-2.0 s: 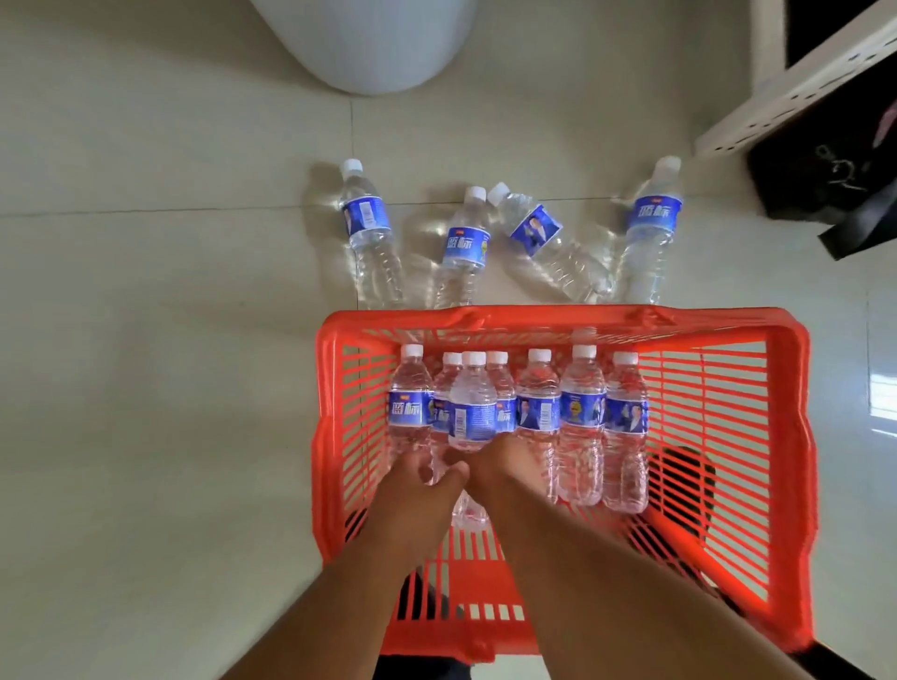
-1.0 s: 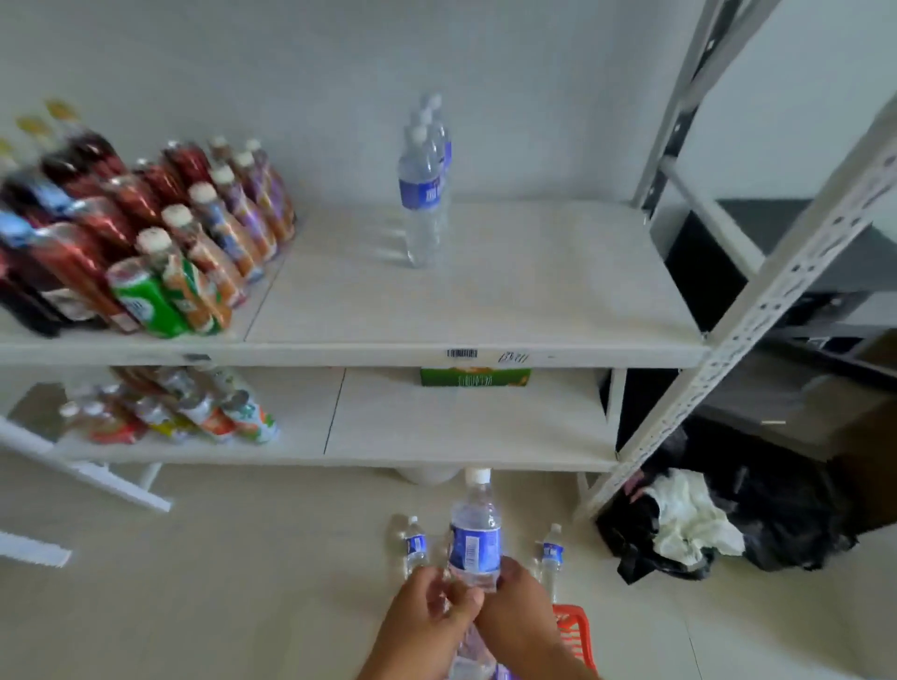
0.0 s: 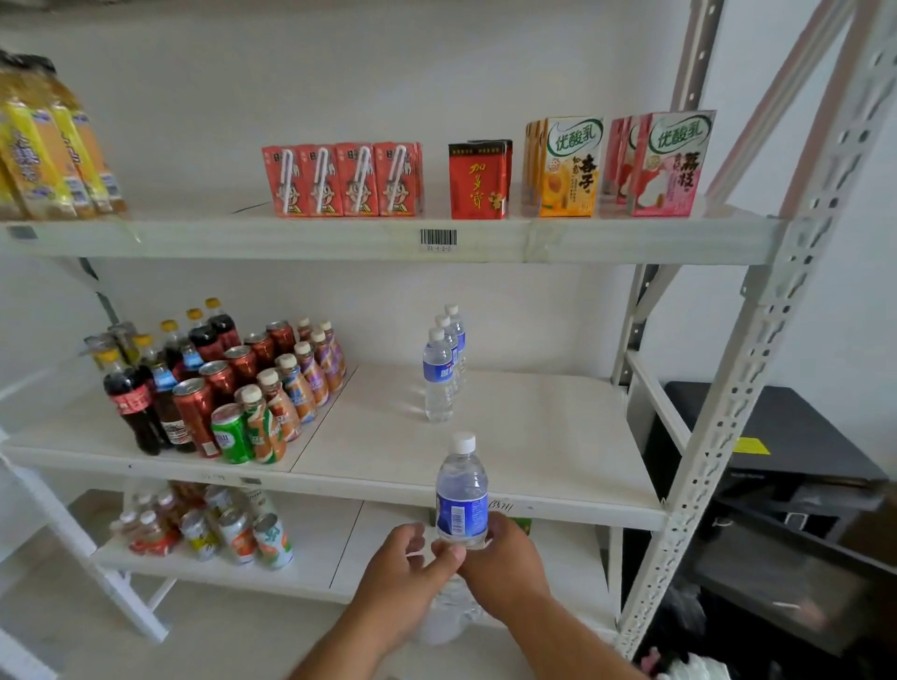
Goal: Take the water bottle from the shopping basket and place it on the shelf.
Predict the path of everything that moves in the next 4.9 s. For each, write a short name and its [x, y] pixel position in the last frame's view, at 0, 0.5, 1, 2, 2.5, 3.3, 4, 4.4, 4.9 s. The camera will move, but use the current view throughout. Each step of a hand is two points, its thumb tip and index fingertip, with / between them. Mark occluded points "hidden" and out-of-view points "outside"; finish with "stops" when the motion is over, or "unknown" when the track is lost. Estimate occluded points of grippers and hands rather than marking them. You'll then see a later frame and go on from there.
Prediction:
clear water bottle with blue label: [460, 526] [455, 441] [432, 410] [431, 399] stops
left hand: [459, 539]/[425, 515] [450, 440]/[422, 428] [439, 411]/[413, 406] [440, 410]/[417, 406] [439, 430]/[416, 425] outside outside outside outside
right hand: [436, 544]/[457, 535] [438, 451]/[457, 449] [418, 411]/[439, 410] [419, 409]/[441, 401] [429, 424]/[455, 414] outside/[490, 678] outside outside outside

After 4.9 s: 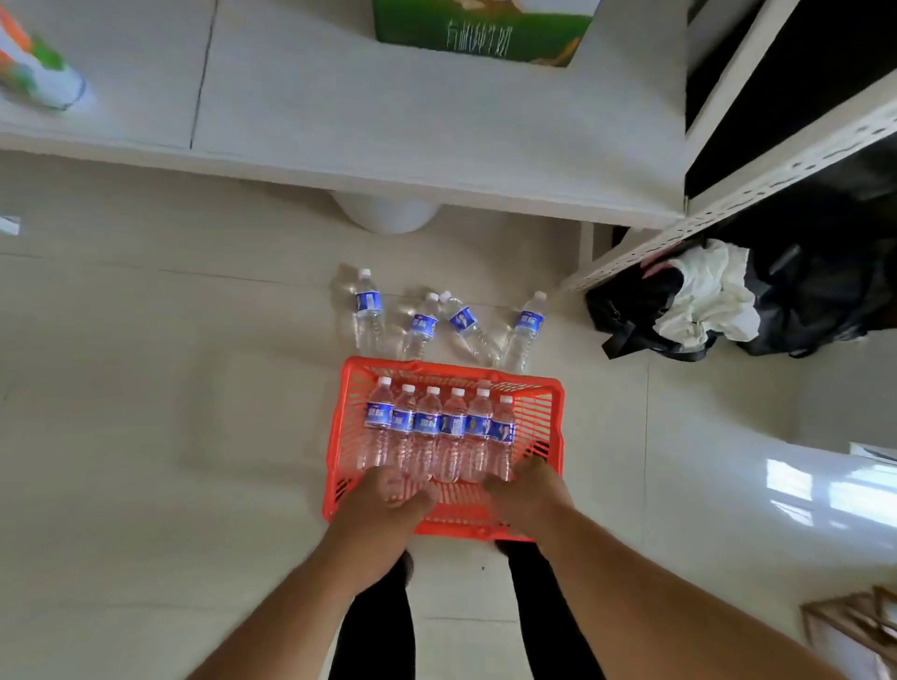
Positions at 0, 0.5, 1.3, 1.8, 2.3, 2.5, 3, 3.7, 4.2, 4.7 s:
clear water bottle with blue label: [476, 435] [476, 435] [475, 446] [557, 447] hidden hidden hidden hidden hidden hidden
left hand: [432, 489]/[418, 486] [464, 446]/[444, 437] [462, 456]/[446, 448] [519, 511]/[482, 473] unknown
right hand: [480, 468]/[490, 466] [472, 441]/[486, 449] [462, 454]/[473, 455] [535, 482]/[545, 471] unknown

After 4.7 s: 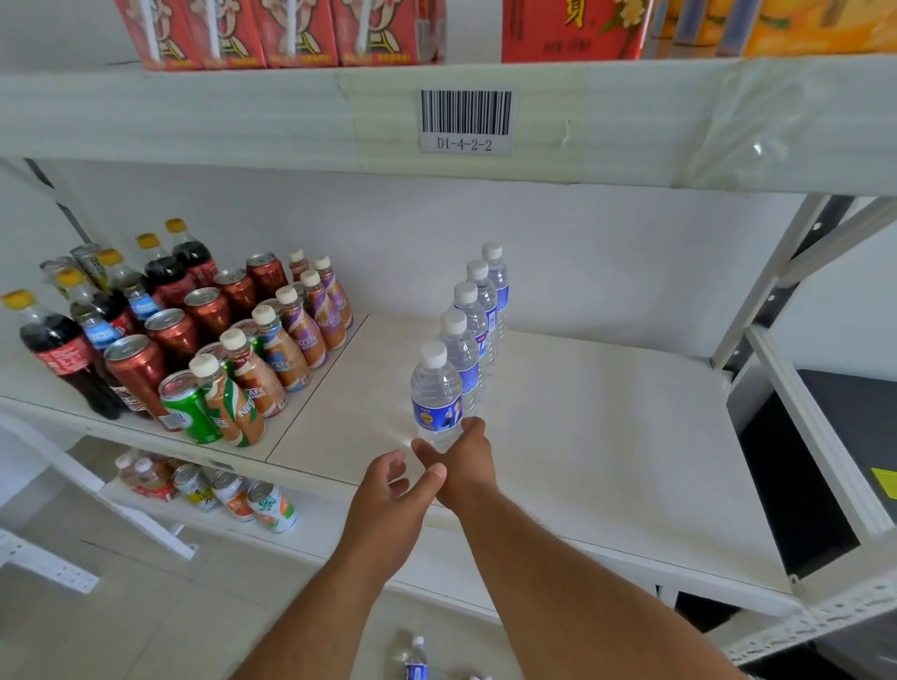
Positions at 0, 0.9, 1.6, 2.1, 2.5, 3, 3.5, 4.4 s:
left hand: [438, 460]/[405, 444] outside outside outside outside outside outside outside
right hand: [417, 440]/[453, 425] outside/[480, 644] outside outside outside outside outside outside

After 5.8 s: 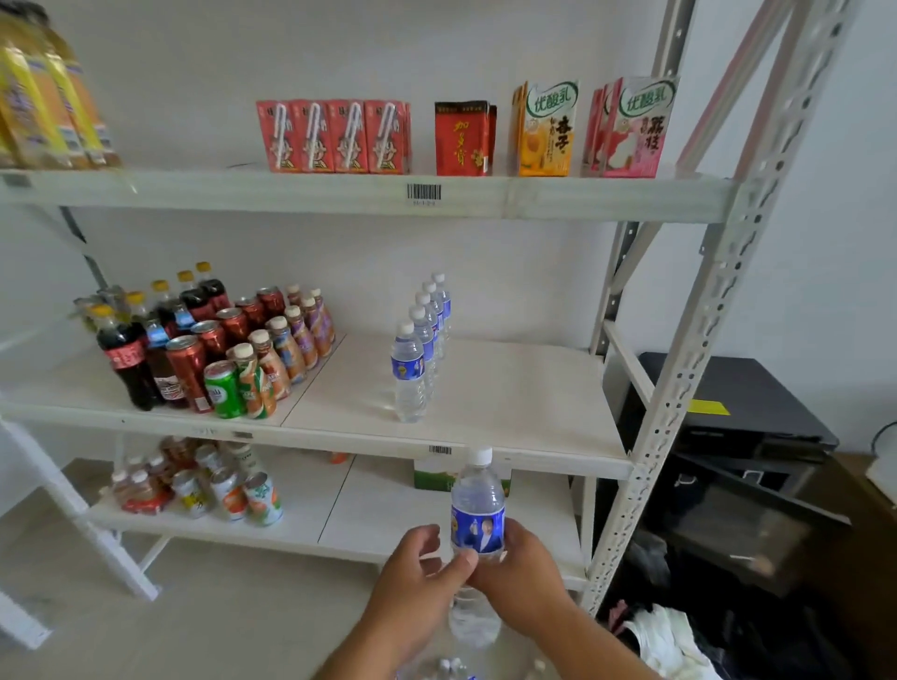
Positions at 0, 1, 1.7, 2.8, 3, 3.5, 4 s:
clear water bottle with blue label: [476, 544] [487, 372] [470, 342] [462, 320] stops
left hand: [472, 544]/[439, 516] [491, 360]/[460, 357] [481, 333]/[454, 336] [482, 332]/[461, 335] [484, 360]/[463, 359] [443, 602]/[425, 591] outside
right hand: [454, 568]/[467, 541] [480, 377]/[487, 365] [467, 358]/[476, 349] [468, 352]/[490, 343] [481, 380]/[496, 372] [484, 670]/[502, 662] outside

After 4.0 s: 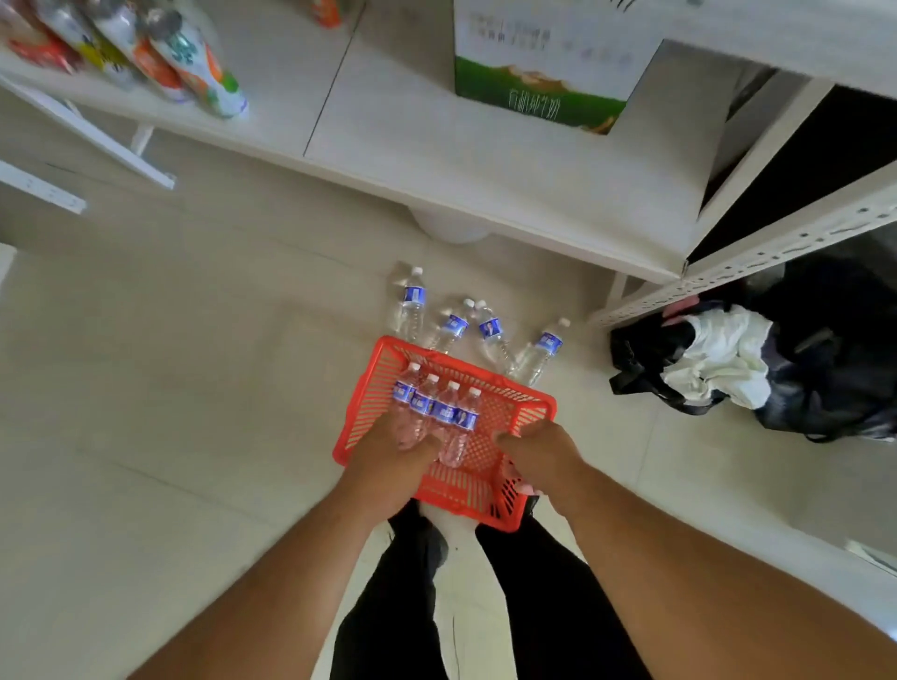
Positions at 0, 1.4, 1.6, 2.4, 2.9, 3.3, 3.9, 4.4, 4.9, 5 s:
clear water bottle with blue label: [461, 426] [467, 432] [477, 416] [676, 202] hidden hidden outside outside outside outside
left hand: [437, 442]/[433, 428] [464, 431]/[454, 423] [480, 430]/[470, 421] [666, 188]/[454, 25] unknown
right hand: [494, 436]/[504, 441] [464, 441]/[461, 450] [471, 431]/[470, 439] [511, 281]/[574, 246] unknown

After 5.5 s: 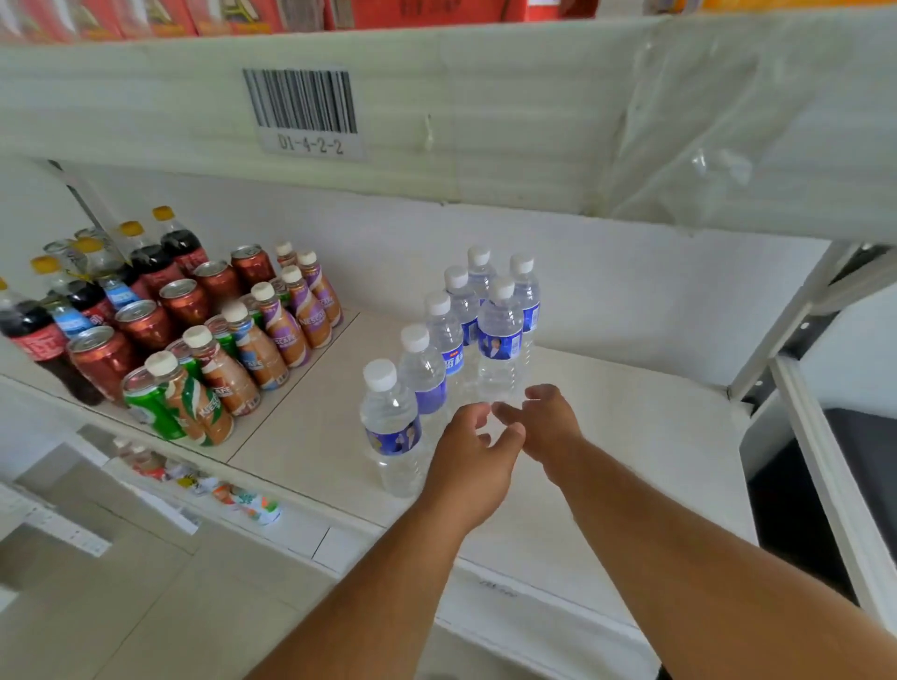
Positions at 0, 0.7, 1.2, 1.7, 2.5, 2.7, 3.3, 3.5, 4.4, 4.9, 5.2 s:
clear water bottle with blue label: outside outside outside outside outside outside outside outside [506, 629] [511, 420] [493, 402]
left hand: [515, 417]/[489, 397] outside outside outside outside outside outside outside outside/[431, 584] [509, 456]/[467, 432] [509, 434]/[468, 412]
right hand: [493, 403]/[527, 391] outside outside outside outside outside outside outside outside/[495, 654] [482, 445]/[508, 433] [468, 428]/[497, 411]

